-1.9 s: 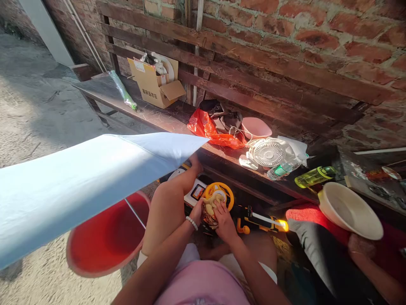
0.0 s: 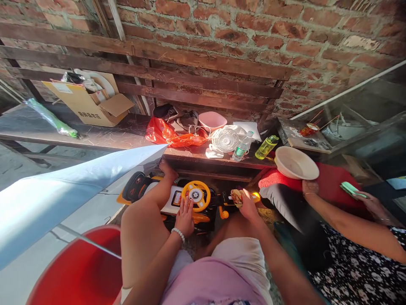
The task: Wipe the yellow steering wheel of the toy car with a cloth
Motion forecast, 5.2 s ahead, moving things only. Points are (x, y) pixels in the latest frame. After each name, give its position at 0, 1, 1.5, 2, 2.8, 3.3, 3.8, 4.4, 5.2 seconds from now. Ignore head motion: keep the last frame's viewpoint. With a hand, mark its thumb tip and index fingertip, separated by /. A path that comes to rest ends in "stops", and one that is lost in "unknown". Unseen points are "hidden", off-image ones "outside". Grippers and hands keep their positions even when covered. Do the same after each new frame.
yellow patterned cloth: hidden (231, 200) (230, 202) (238, 202) (228, 212) (241, 193) (219, 185) (216, 209) (189, 197)
left hand: (190, 220)/(193, 199) (189, 219)/(192, 198) (190, 219)/(192, 198) (190, 219)/(192, 199) (189, 219)/(192, 199) (189, 221)/(193, 200) (192, 222)/(193, 198) (191, 221)/(194, 200) (183, 211)/(188, 208)

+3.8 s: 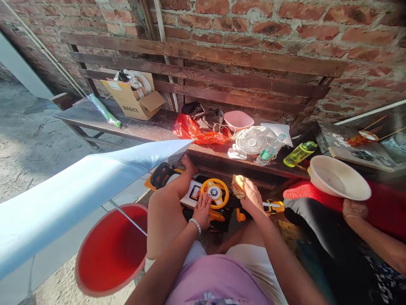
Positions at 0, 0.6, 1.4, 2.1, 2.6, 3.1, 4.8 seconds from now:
yellow patterned cloth: (239, 186) (233, 210) (207, 192) (218, 209) (228, 200) (218, 215) hidden
left hand: (208, 217)/(211, 195) (207, 216)/(211, 197) (200, 205)/(205, 203) (209, 216)/(207, 194) (208, 215)/(207, 193) (206, 213)/(206, 192) (206, 212)/(206, 191)
right hand: (241, 194)/(238, 183) (224, 220)/(220, 219) (208, 206)/(203, 196) (224, 224)/(216, 210) (224, 207)/(230, 195) (226, 221)/(220, 209) unknown

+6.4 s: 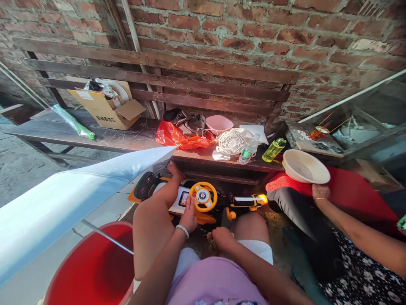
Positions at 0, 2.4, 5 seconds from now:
yellow patterned cloth: (212, 241) hidden (204, 207)

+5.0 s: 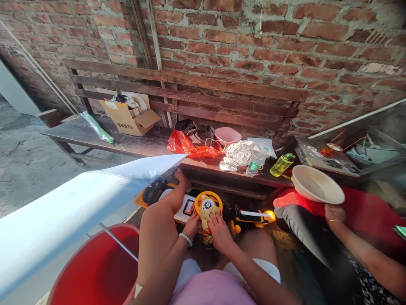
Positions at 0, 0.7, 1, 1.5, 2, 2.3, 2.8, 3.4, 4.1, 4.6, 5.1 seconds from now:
yellow patterned cloth: (209, 218) (200, 211) (209, 222) (195, 203) (215, 214) (210, 206) (201, 216) (213, 202) (215, 206) (203, 217) (199, 200)
right hand: (215, 234)/(208, 223) (204, 209)/(201, 207) (214, 215)/(211, 216) (199, 203)/(194, 204) (219, 223)/(215, 220) (217, 214)/(213, 203) (207, 226)/(201, 224) (217, 211)/(211, 201) (220, 213)/(217, 209) (208, 229)/(205, 223) (203, 212)/(197, 201)

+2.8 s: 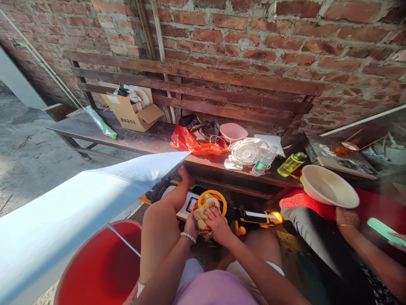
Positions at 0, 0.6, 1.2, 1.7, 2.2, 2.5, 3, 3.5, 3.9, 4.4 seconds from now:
yellow patterned cloth: (204, 215) (216, 201) (219, 205) (206, 216) (202, 199) (203, 220) (219, 201) (205, 208) (219, 217) (207, 199)
left hand: (197, 207)/(204, 206) (205, 222)/(202, 204) (203, 222)/(203, 205) (205, 221)/(204, 205) (198, 211)/(197, 203) (195, 207)/(193, 200) (200, 216)/(202, 205) (199, 220)/(202, 206) stops
right hand: (210, 225)/(204, 223) (221, 211)/(214, 200) (223, 212)/(220, 208) (211, 229)/(208, 222) (206, 211)/(200, 200) (210, 230)/(201, 224) (221, 210)/(220, 199) (210, 219)/(202, 206) (225, 231)/(218, 214) (216, 205)/(207, 194)

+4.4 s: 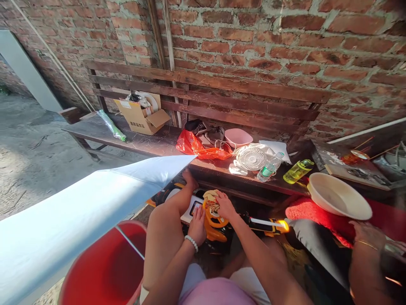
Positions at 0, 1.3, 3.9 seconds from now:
yellow patterned cloth: (211, 203) (240, 221) (248, 237)
left hand: (203, 227)/(205, 210) (210, 231)/(214, 215) (208, 234)/(213, 217)
right hand: (220, 210)/(212, 198) (243, 233)/(238, 215) (246, 236)/(246, 234)

